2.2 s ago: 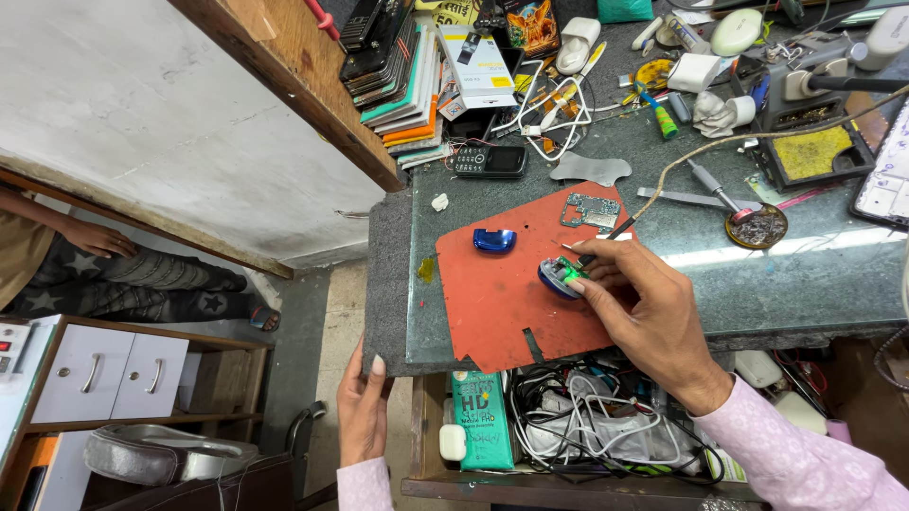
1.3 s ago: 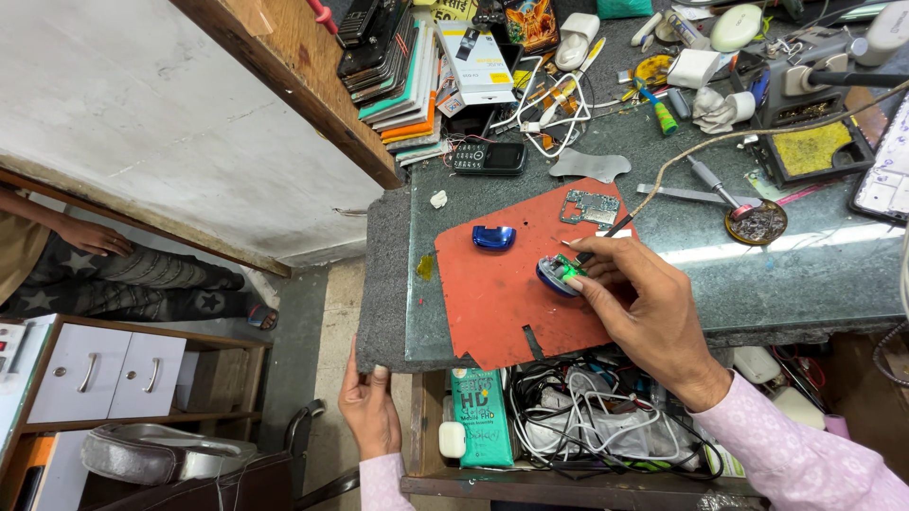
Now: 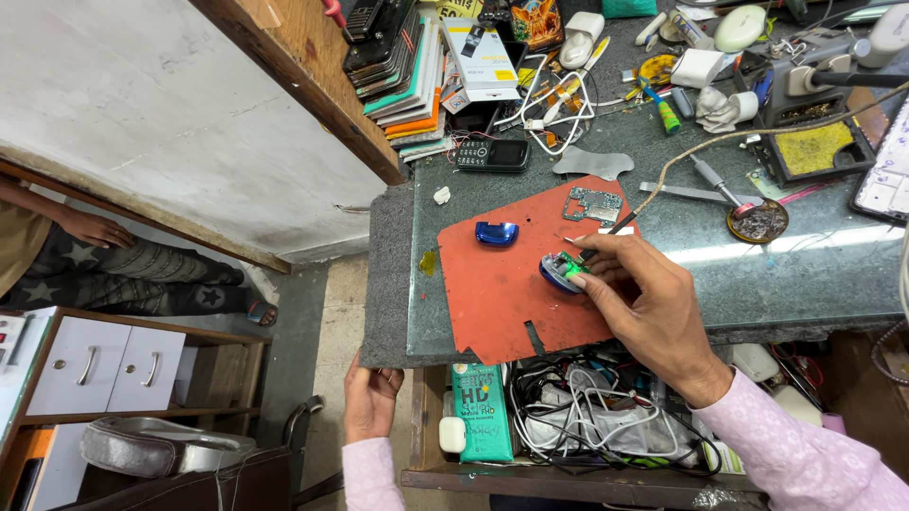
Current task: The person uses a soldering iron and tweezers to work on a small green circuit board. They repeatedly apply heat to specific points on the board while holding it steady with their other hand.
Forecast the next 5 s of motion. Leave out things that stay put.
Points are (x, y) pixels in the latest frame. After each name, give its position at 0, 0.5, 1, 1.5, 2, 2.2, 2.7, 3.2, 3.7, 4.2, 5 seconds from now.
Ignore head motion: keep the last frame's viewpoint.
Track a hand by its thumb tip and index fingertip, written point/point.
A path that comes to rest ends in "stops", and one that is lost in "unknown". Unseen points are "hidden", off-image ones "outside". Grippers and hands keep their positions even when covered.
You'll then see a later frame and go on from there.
blue earbud case with green circuit board: (562, 273) (562, 272) (563, 274) (562, 272) (562, 272) (559, 273) (575, 259) (546, 248) stops
metal tweezers: (572, 241) (572, 240) (574, 241) (573, 240) (573, 242) (576, 242) (592, 250) (610, 257) (604, 247) stops
beige charging cable with black plug: (697, 148) (696, 145) (701, 146) (699, 145) (690, 152) (678, 155) (681, 149) (680, 145) (672, 144) (679, 152) (679, 150)
left hand: (371, 350)/(378, 339) (382, 355)/(381, 342) (382, 359)/(380, 380) (383, 366)/(381, 359) (335, 380)/(352, 375) (318, 364)/(310, 353) (595, 292)/(574, 215) (570, 276)/(549, 209) (575, 282)/(559, 231) (576, 287)/(562, 229) (572, 286)/(558, 222)
right hand: (578, 279)/(581, 245) (579, 279)/(582, 244) (579, 280)/(582, 244) (578, 280)/(582, 244) (579, 280)/(582, 244) (581, 280)/(586, 243) (604, 269)/(605, 225) (616, 256)/(622, 231) (594, 282)/(591, 253) (582, 303)/(570, 247) (580, 318)/(568, 247)

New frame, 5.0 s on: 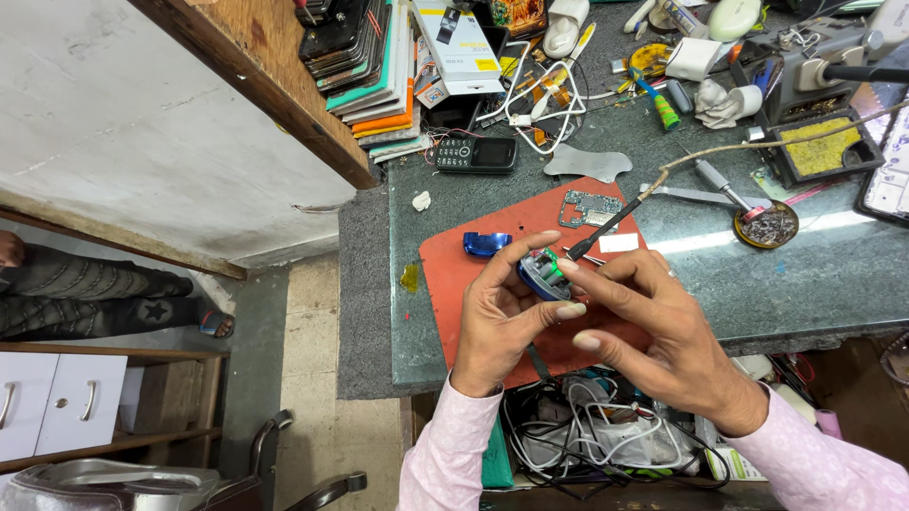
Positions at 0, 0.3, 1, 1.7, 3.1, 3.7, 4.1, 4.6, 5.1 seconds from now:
blue earbud case with green circuit board: (544, 274) (544, 271) (575, 285) (565, 287) stops
beige charging cable with black plug: (689, 158) (672, 151) (634, 138) (602, 134) (615, 142) (614, 141) (614, 139) (619, 142) (621, 143)
left hand: (573, 310)/(553, 236) (571, 304)/(550, 235) (584, 304)/(575, 270) (568, 297)/(554, 283) (570, 305)/(562, 275) (569, 304)/(562, 277) (568, 305)/(561, 275) (569, 306)/(561, 286) (569, 307)/(563, 286)
right hand: (585, 346)/(569, 269) (591, 332)/(591, 259) (639, 262)/(640, 240) (605, 297)/(600, 285) (597, 305)/(594, 295) (599, 306)/(595, 297) (600, 323)/(582, 302) (591, 321)/(580, 303) (588, 322)/(579, 303)

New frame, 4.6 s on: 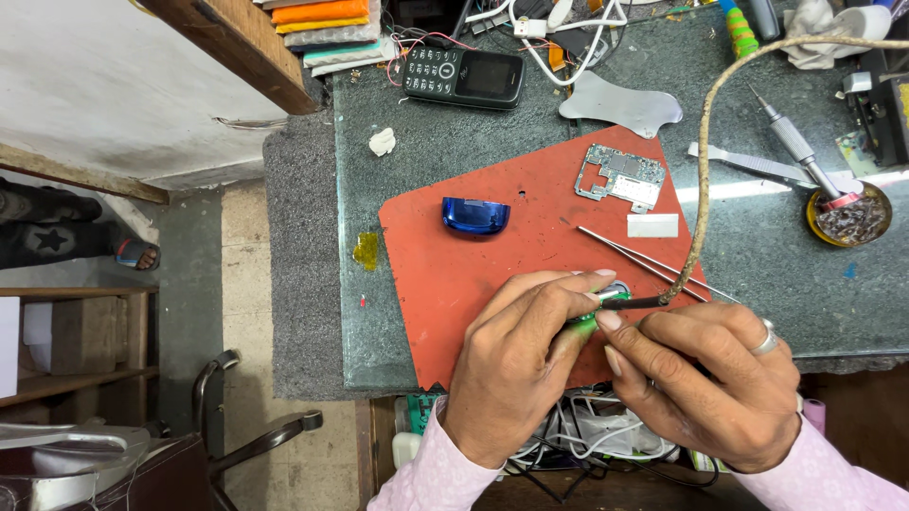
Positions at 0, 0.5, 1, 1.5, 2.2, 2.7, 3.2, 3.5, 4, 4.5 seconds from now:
right hand: (618, 338)/(610, 321) (613, 340)/(609, 322) (615, 338)/(610, 323) (616, 338)/(613, 321) (612, 350)/(646, 339) (613, 351)/(643, 337) (612, 350)/(639, 347) (621, 348)/(656, 347) (619, 346)/(645, 339) (616, 346)/(637, 341)

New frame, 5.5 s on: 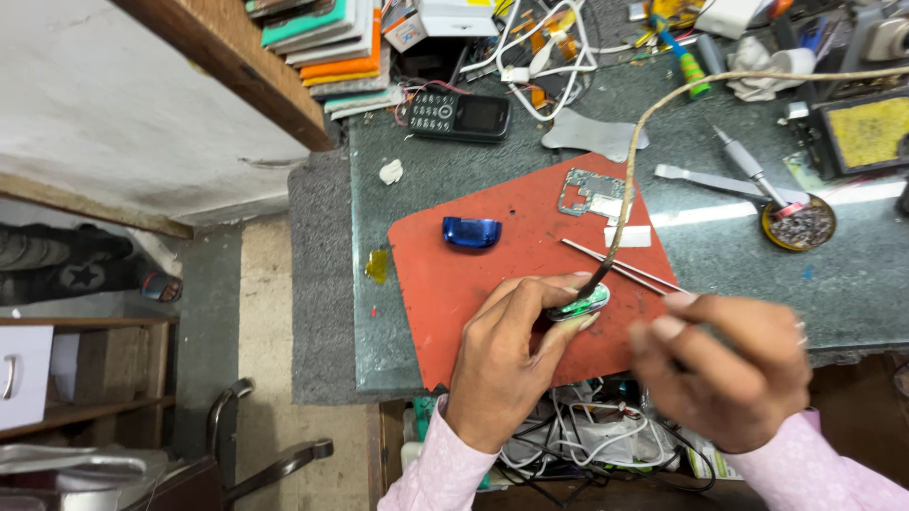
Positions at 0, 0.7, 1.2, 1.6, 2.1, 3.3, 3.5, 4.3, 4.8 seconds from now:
metal tweezers: (632, 271) (623, 266) (633, 269) (697, 251) outside (897, 235) (893, 235) (894, 242) (903, 233)
beige charging cable with black plug: (649, 112) (657, 123) (667, 125) (668, 123) (671, 119) (662, 130) (659, 132) stops
right hand: (639, 319)/(677, 328) (652, 275)/(641, 250) (653, 292)/(650, 260) (740, 287)/(723, 263) outside (882, 235)/(880, 235) (878, 234)/(875, 231) (859, 234)/(872, 233) (887, 233)/(880, 226)

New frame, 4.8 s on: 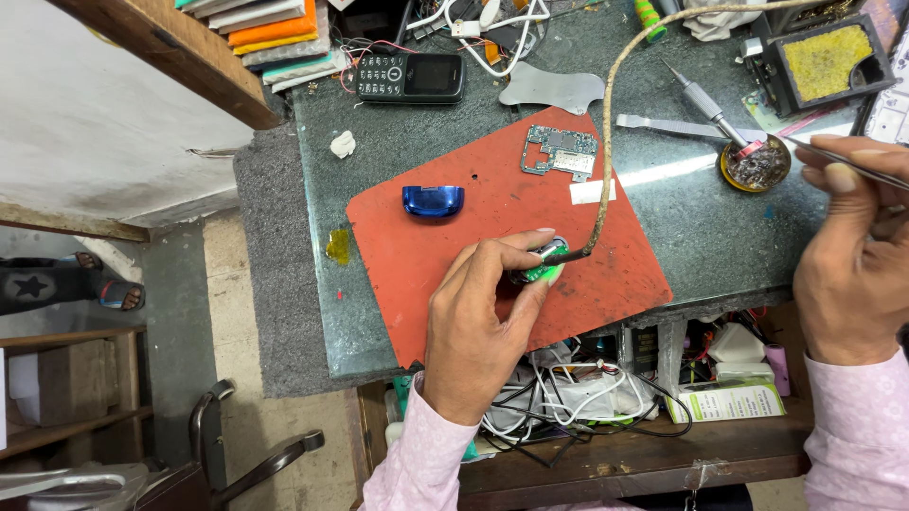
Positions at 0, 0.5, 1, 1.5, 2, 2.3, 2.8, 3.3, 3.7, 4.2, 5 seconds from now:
blue earbud case with green circuit board: (543, 263) (523, 259) (504, 257) stops
metal tweezers: (861, 168) (776, 238) (663, 263) (622, 284) (617, 286) stops
beige charging cable with black plug: (612, 71) (591, 59) (564, 72) stops
left hand: (552, 276)/(530, 263) (529, 268)/(505, 258) (512, 265)/(486, 257) stops
right hand: (846, 169)/(839, 162) (777, 244)/(768, 236) (642, 264)/(636, 257) (604, 282)/(591, 261) (597, 278)/(585, 257) stops

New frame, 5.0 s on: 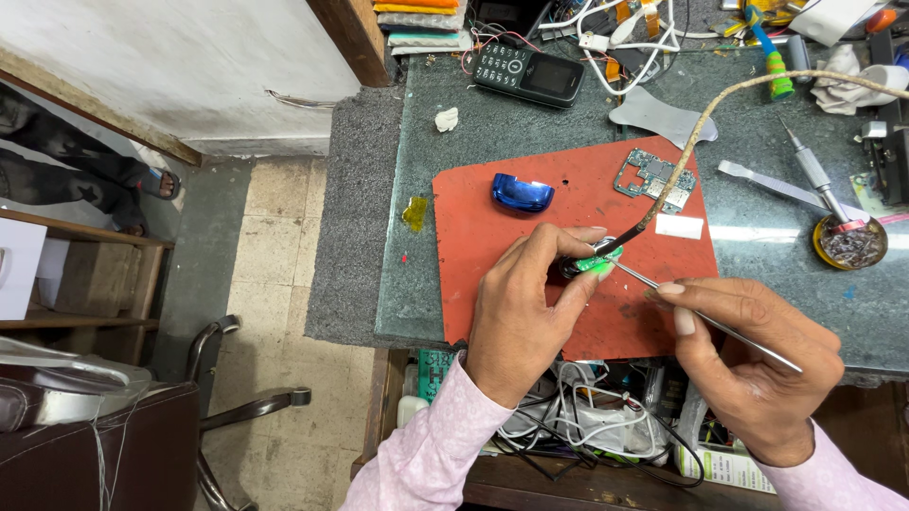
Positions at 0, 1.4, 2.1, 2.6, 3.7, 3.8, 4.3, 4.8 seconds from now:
metal tweezers: (703, 315) (719, 310) (726, 310) (721, 309) stops
beige charging cable with black plug: (719, 98) (731, 96) (755, 115) (755, 115) (750, 112) stops
left hand: (602, 271)/(583, 251) (603, 271)/(584, 254) (588, 279)/(587, 258) (588, 282)/(586, 260) (590, 280)/(588, 258) (590, 279)/(588, 256) (596, 277)/(587, 257) (589, 274)/(584, 254)

